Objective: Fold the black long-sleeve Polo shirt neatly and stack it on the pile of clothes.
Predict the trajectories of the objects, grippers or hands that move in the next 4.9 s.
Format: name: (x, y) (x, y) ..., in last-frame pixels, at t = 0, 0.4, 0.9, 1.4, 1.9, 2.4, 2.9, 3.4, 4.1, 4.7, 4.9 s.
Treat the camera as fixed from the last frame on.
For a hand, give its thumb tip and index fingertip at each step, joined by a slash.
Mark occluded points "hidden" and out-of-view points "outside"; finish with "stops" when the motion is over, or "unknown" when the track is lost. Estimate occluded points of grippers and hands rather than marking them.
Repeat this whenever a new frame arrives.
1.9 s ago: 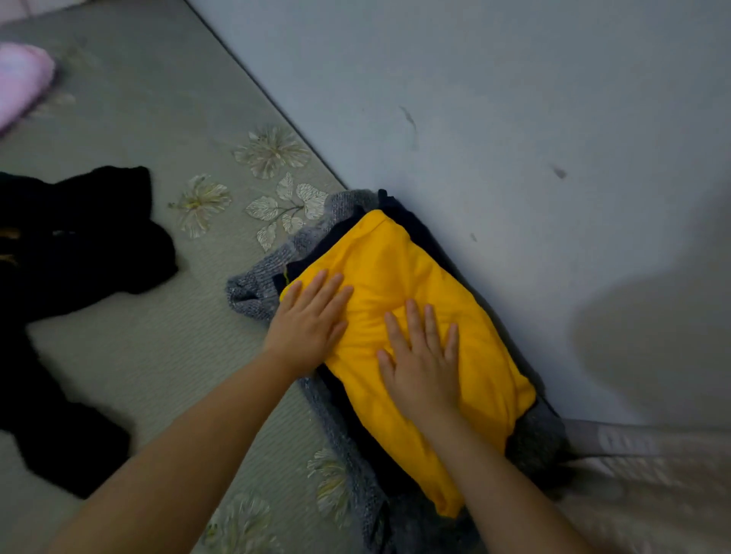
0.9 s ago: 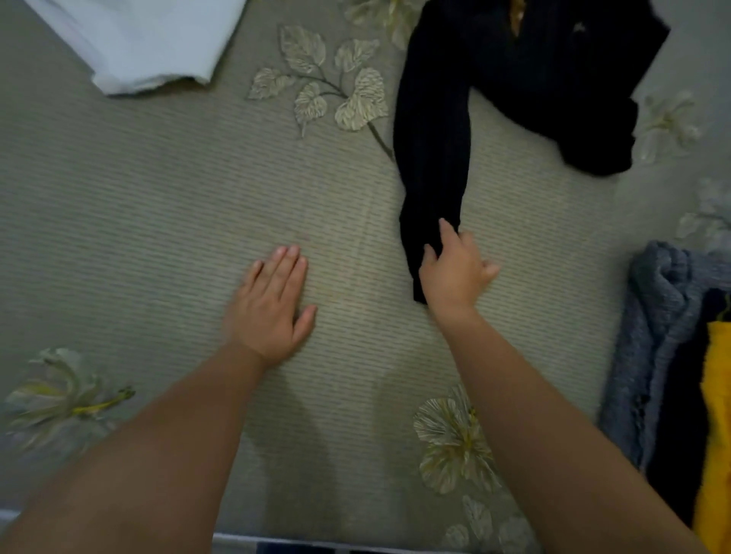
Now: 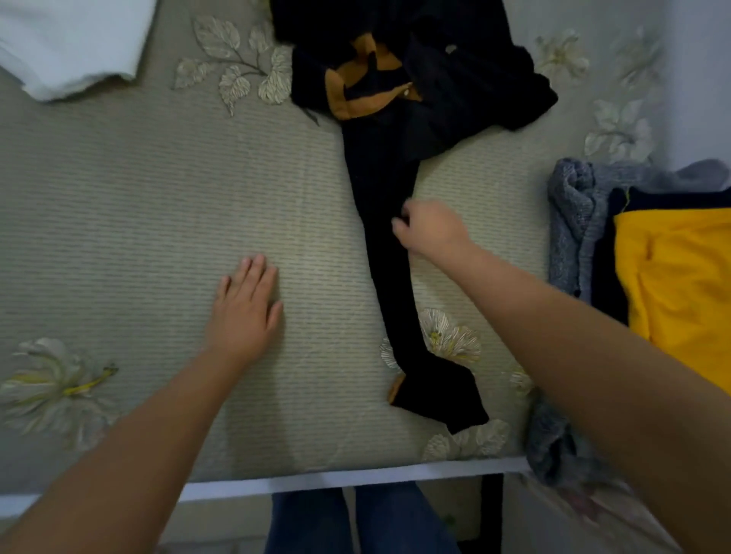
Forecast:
black long-sleeve polo shirt: (423, 91) (412, 136) (397, 258) (376, 261) (369, 279) (371, 297) (368, 300) (389, 131) hidden (188, 338) (174, 344)
left hand: (281, 295)/(268, 260) (296, 321)/(288, 285) (370, 351)/(367, 314) (408, 381)/(389, 381) (243, 367)/(258, 369) (238, 354)/(226, 357) (216, 378)/(229, 392) unknown
right hand: (392, 223)/(404, 212) (405, 309)/(394, 308) (476, 303)/(469, 294) (417, 241)/(414, 202) (563, 157)/(567, 156) (373, 233)/(369, 210) (346, 215)/(347, 213) unknown

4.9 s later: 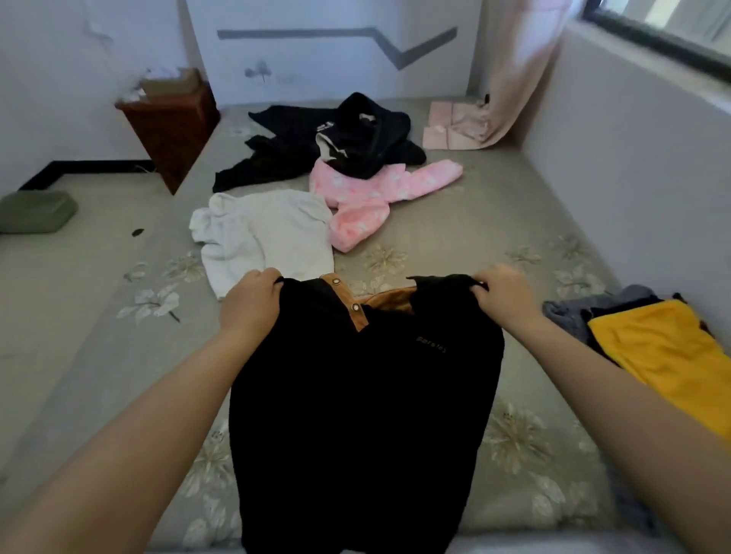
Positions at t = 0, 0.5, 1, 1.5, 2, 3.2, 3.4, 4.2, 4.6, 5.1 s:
black long-sleeve polo shirt: (360, 423) (375, 322) (370, 350) (366, 353) (367, 352) (374, 375) (377, 373) (389, 355) (365, 365) (378, 363)
left hand: (275, 275)/(274, 277) (302, 227)/(290, 218) (333, 389)/(321, 370) (320, 429)/(315, 417) (339, 445)/(342, 428) (320, 485)/(317, 491) (366, 428)/(365, 422) (381, 374)/(375, 355) (297, 366)/(293, 358) (350, 340)/(340, 320)
right hand: (473, 282)/(472, 282) (441, 224)/(449, 215) (402, 405)/(422, 393) (469, 412)/(482, 425) (550, 420)/(563, 410) (481, 466)/(484, 471) (479, 407)/(485, 404) (493, 312)/(491, 307) (374, 327)/(369, 325) (424, 331)/(430, 316)

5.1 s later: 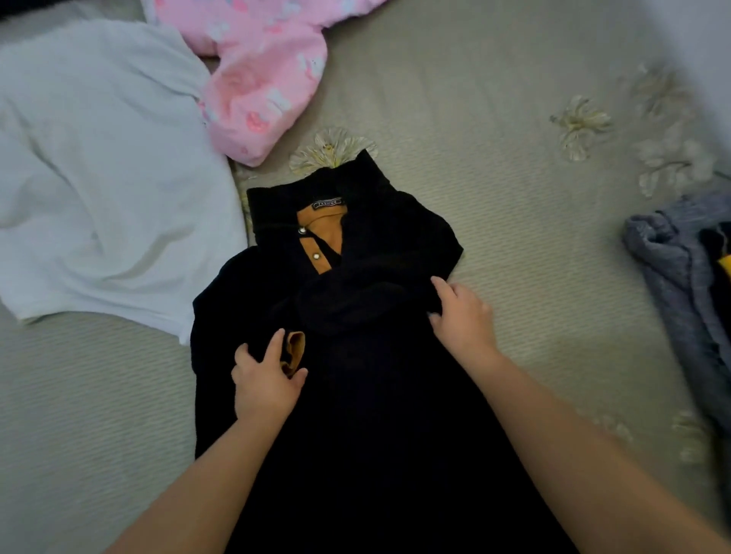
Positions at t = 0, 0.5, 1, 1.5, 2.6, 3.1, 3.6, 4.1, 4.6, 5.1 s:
black long-sleeve polo shirt: (365, 394) (379, 367) (377, 379) (372, 374) (364, 367) (372, 370) (369, 383) (350, 394) outside outside
left hand: (305, 363)/(277, 323) (274, 313)/(286, 306) (296, 348)/(276, 356) (251, 320)/(254, 328) (303, 346)/(279, 321) (302, 347)/(276, 315) (249, 489)/(202, 457) outside outside outside
right hand: (433, 308)/(437, 272) (515, 295)/(506, 265) (473, 237)/(466, 228) (487, 202)/(491, 211) (401, 324)/(412, 287) (402, 317)/(413, 281) (366, 374)/(370, 331) (309, 534)/(300, 484) (294, 551)/(284, 500) outside

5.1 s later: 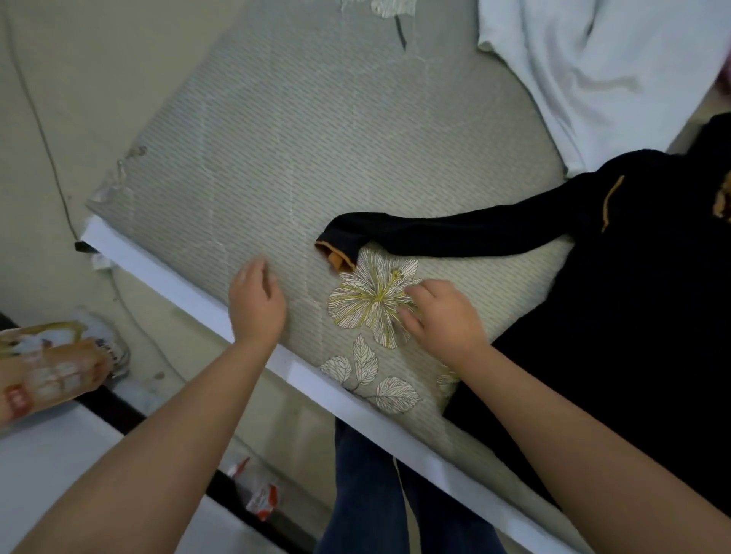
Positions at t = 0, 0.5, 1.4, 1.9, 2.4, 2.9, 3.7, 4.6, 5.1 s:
black long-sleeve polo shirt: (651, 331) (619, 302) (658, 351) (673, 354) (713, 349) (695, 348) (660, 391) (662, 412) (696, 437)
left hand: (267, 271)/(255, 254) (281, 304)/(252, 269) (664, 253)/(654, 243) (717, 190)/(700, 178) (649, 168)/(634, 172) (652, 252)/(647, 231) (505, 494)/(508, 434) (464, 438)/(505, 424) (511, 424)/(578, 408)
right hand: (402, 312)/(410, 293) (368, 240)/(375, 246) outside outside outside outside outside/(631, 540) outside/(643, 539) outside

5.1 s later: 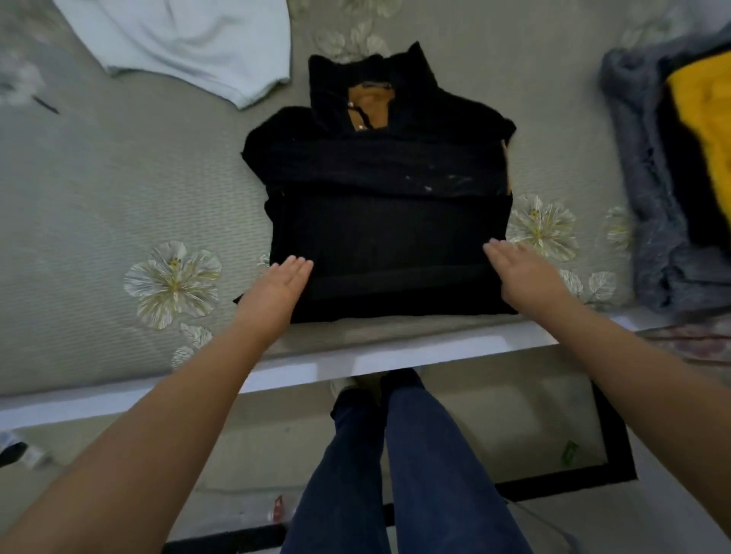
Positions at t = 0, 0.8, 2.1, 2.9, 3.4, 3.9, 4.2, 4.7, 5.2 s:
black long-sleeve polo shirt: (388, 200) (386, 146) (391, 135) (422, 151) (384, 105) (329, 133) (331, 136) (363, 130) (529, 125)
left hand: (275, 289)/(307, 243) (287, 78)/(290, 39) (365, 145)/(362, 122) (466, 115)/(469, 118) (413, 34)/(419, 40) (243, 112)/(267, 88) (249, 161)/(297, 136) (328, 153)/(345, 127) (513, 75)/(562, 48)
right hand: (508, 272)/(486, 233) (498, 64)/(500, 34) (482, 193)/(506, 188) (485, 190)/(492, 191) (423, 144)/(426, 133) (270, 212)/(274, 194) (266, 201)/(305, 169) (359, 194)/(367, 174) (571, 179)/(608, 137)

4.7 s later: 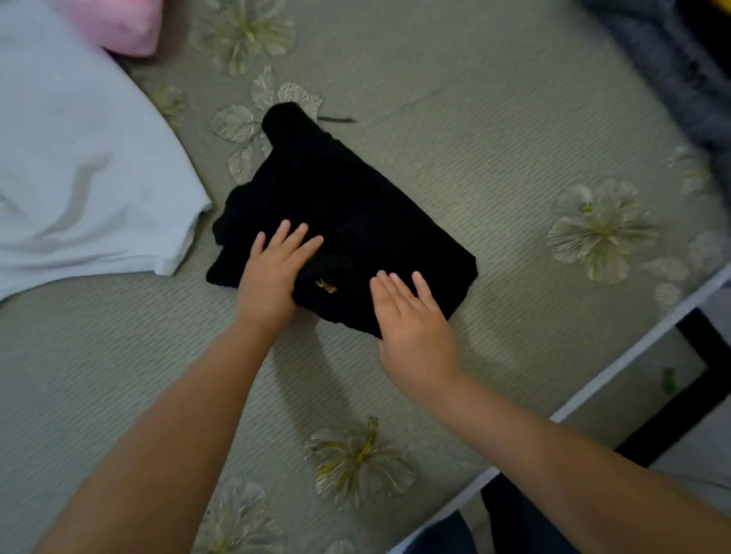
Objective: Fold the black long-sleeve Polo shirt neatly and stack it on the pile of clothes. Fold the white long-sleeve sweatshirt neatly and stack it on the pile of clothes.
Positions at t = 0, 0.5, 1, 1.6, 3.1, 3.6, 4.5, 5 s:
black long-sleeve polo shirt: (343, 228) (606, 147) outside outside hidden hidden hidden hidden
white long-sleeve sweatshirt: (80, 166) (80, 166) (80, 166) (80, 166) (80, 166) (124, 183) (131, 302) outside
left hand: (310, 273)/(313, 230) (548, 84)/(607, 10) outside outside (68, 475)/(14, 461) (72, 441)/(47, 424) (70, 502)/(85, 459) unknown
right hand: (388, 320)/(382, 288) (694, 191)/outside outside outside (166, 307)/(164, 268) (163, 251)/(160, 230) (311, 489)/(327, 497) unknown

